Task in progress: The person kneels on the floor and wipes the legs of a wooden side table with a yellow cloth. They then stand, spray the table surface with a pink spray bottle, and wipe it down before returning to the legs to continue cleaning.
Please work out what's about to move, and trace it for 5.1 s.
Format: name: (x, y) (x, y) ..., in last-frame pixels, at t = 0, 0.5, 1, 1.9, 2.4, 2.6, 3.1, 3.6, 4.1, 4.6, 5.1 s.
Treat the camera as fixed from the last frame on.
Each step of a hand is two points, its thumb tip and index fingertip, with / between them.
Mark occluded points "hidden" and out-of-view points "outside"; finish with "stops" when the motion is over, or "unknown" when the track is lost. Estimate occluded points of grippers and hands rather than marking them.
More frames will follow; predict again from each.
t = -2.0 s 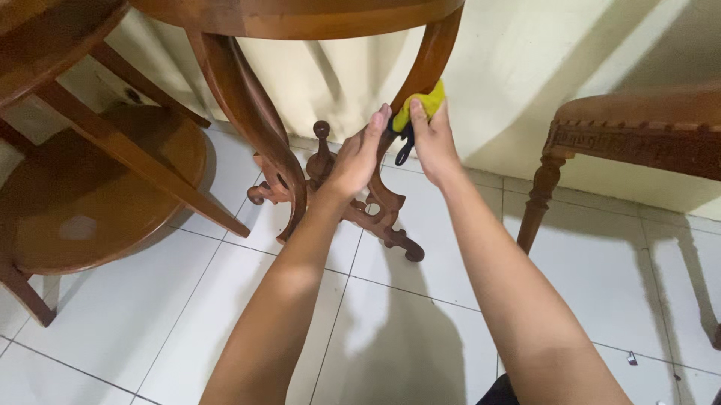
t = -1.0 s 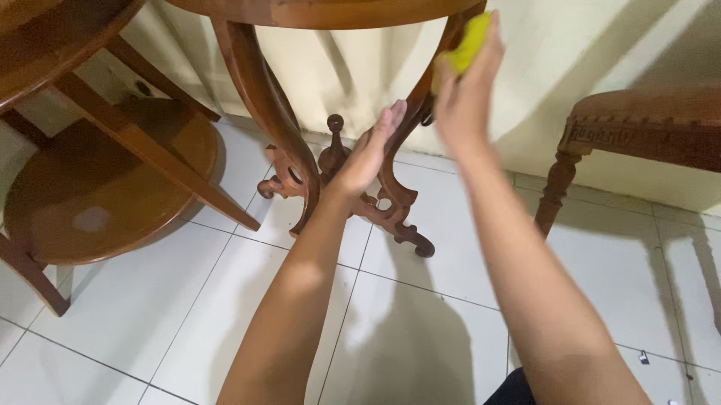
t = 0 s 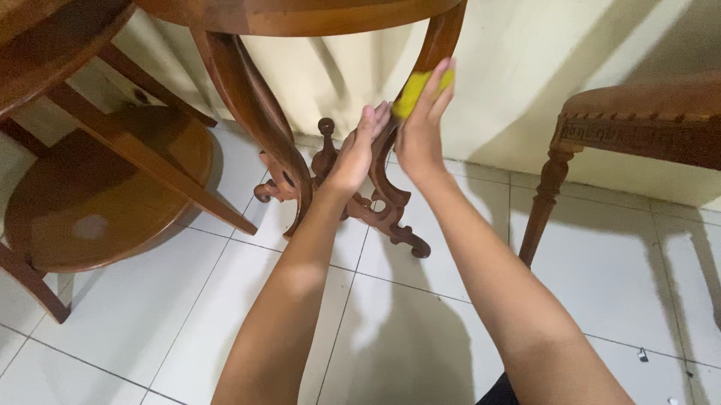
yellow and black cleaning cloth: (421, 90) (418, 101) (435, 81) (410, 99) (406, 113) (410, 110) (412, 121) (405, 125) (403, 121) (406, 119) (390, 147)
left hand: (365, 109)/(383, 104) (381, 111)/(387, 103) (398, 124)/(393, 104) (390, 118)/(386, 104) (403, 127)/(392, 99) (407, 128)/(401, 101) (399, 144)/(398, 111) (399, 152)/(390, 118) (391, 151)/(384, 116) (399, 152)/(395, 117) (388, 165)/(379, 143)
right hand: (407, 111)/(449, 62) (404, 117)/(446, 73) (431, 89)/(439, 53) (393, 115)/(423, 72) (388, 128)/(421, 78) (396, 118)/(449, 77) (392, 122)/(424, 88) (395, 123)/(412, 107) (386, 119)/(438, 89) (400, 117)/(426, 93) (399, 136)/(387, 142)

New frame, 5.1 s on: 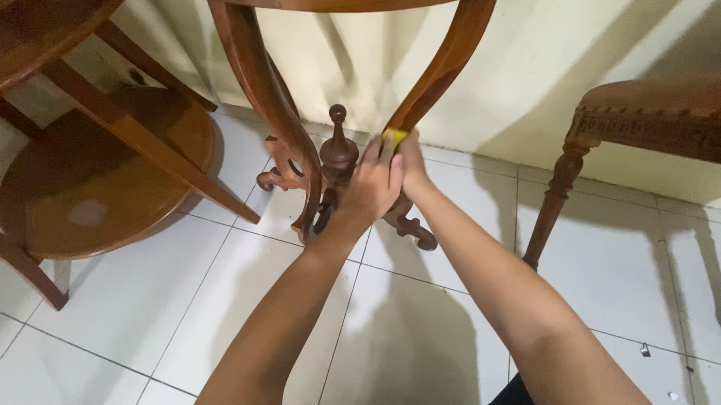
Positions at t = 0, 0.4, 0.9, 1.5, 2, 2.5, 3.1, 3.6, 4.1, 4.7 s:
yellow and black cleaning cloth: (395, 138) (384, 156) (401, 125) (403, 135) (443, 79) (443, 71) (407, 100) (402, 110) (406, 120) (396, 150)
left hand: (398, 158)/(388, 134) (387, 171)/(377, 150) (395, 150)/(392, 118) (392, 142)/(378, 121) (384, 112)/(376, 101) (386, 110)/(385, 106) (368, 107)/(387, 112) (365, 108)/(387, 114) (371, 117)/(374, 112) (385, 121)/(374, 113)
right hand: (406, 127)/(392, 133) (372, 161)/(388, 151) (418, 119)/(394, 123) (399, 148)/(412, 128) (438, 91)/(436, 57) (436, 90)/(425, 54) (391, 125)/(384, 105) (385, 136)/(379, 116) (394, 143)/(379, 109) (391, 172)/(378, 142)

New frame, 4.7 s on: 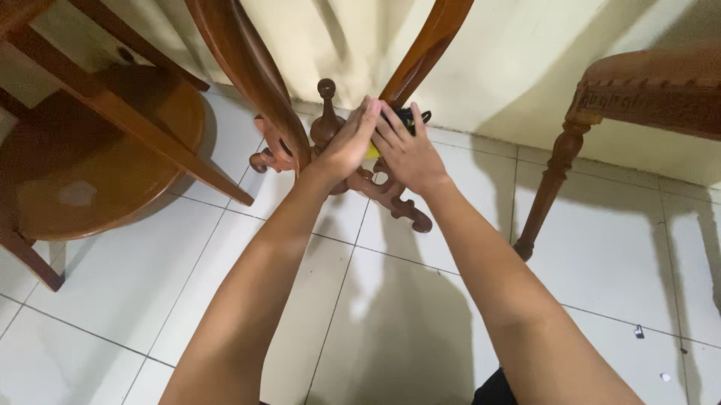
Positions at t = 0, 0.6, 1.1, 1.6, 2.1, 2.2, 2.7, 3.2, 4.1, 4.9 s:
yellow and black cleaning cloth: (390, 132) (423, 100) (462, 43) (453, 36) (448, 30) (435, 55) (414, 96) (404, 108) (390, 128) (393, 156)
left hand: (375, 100)/(367, 93) (370, 93)/(376, 87) (392, 101)/(386, 91) (425, 88)/(416, 48) (416, 71)/(414, 43) (411, 76)/(412, 47) (397, 98)/(392, 77) (383, 115)/(381, 97) (391, 149)/(374, 124) (390, 170)/(369, 142)
right hand: (385, 155)/(371, 123) (422, 110)/(429, 75) (466, 55)/(468, 33) (464, 47)/(474, 9) (446, 29)/outside (431, 51)/(452, 25) (406, 95)/(414, 81) (399, 102)/(406, 92) (386, 145)/(387, 130) (399, 165)/(396, 156)

